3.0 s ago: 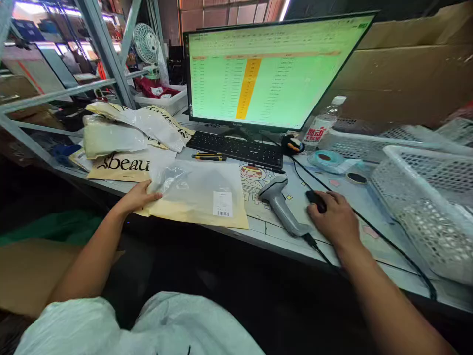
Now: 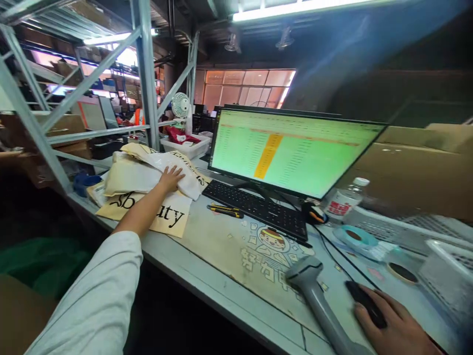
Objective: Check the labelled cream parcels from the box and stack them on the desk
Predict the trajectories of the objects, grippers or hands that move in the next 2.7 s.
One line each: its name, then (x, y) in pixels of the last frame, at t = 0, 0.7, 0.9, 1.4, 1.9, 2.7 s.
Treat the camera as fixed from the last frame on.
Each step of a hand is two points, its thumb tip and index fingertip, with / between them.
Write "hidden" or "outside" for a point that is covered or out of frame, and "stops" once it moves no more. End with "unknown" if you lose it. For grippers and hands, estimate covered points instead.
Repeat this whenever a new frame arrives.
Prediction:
cream parcel with barcode label: (177, 173) (227, 197) (208, 254) (203, 252) stops
left hand: (176, 186)/(185, 176) (221, 153)/(212, 149) (238, 219)/(230, 217) (245, 292)/(247, 268) (237, 323)/(248, 306) (237, 323)/(248, 307)

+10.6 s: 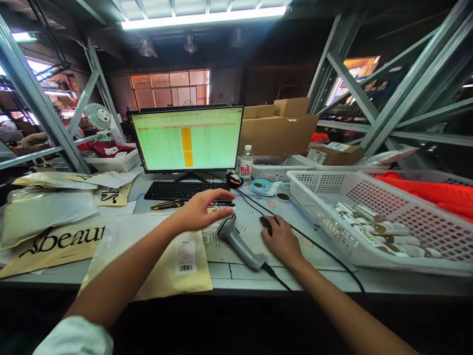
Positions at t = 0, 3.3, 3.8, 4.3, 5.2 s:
cream parcel with barcode label: (109, 179) hidden hidden (165, 259) (163, 260)

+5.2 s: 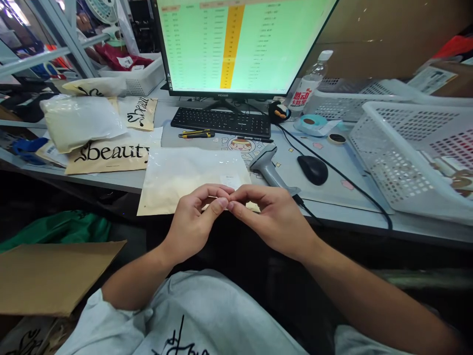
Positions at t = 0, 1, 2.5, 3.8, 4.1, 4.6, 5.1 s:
left hand: (229, 198)/(232, 202) (220, 209)/(231, 215) (235, 212)/(242, 205) (223, 207)/(239, 199) (223, 207)/(239, 198) (224, 208)/(236, 202) (221, 207)/(235, 203)
right hand: (227, 202)/(226, 210) (238, 217)/(235, 224) (313, 168)/(324, 173) (301, 166)/(307, 155) (301, 166)/(306, 156) (305, 166)/(307, 155) (309, 166)/(307, 157)

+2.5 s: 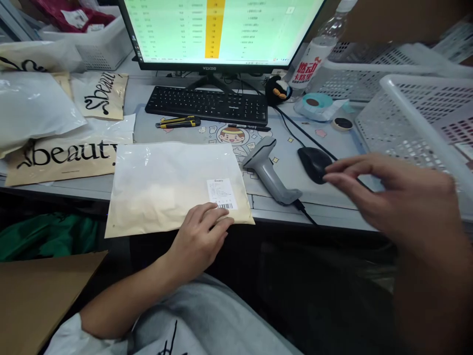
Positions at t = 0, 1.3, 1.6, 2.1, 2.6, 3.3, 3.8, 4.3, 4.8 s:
black computer mouse: (316, 164) (310, 159) (310, 160) (311, 156) (311, 158) (310, 158) (310, 158) (308, 159) (307, 160)
left hand: (223, 229)/(232, 220) (210, 219)/(228, 213) (210, 220)/(229, 212) (211, 220)/(225, 214) (208, 218)/(224, 214) (207, 217)/(222, 213) (214, 225)/(228, 215) (246, 128)/(240, 130) (255, 126)/(248, 130)
right hand: (324, 175)/(337, 181) (302, 160)/(309, 145) (302, 161)/(307, 147) (306, 161)/(308, 146) stops

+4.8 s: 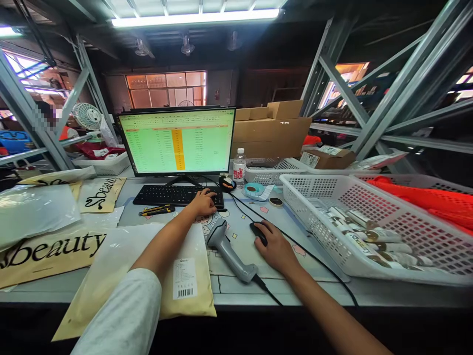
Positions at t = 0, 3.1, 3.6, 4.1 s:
cream parcel with sbeauty print: (34, 211) (5, 213) outside (95, 248)
left hand: (215, 209)/(211, 211) outside/(3, 205) outside (112, 254)/(113, 231)

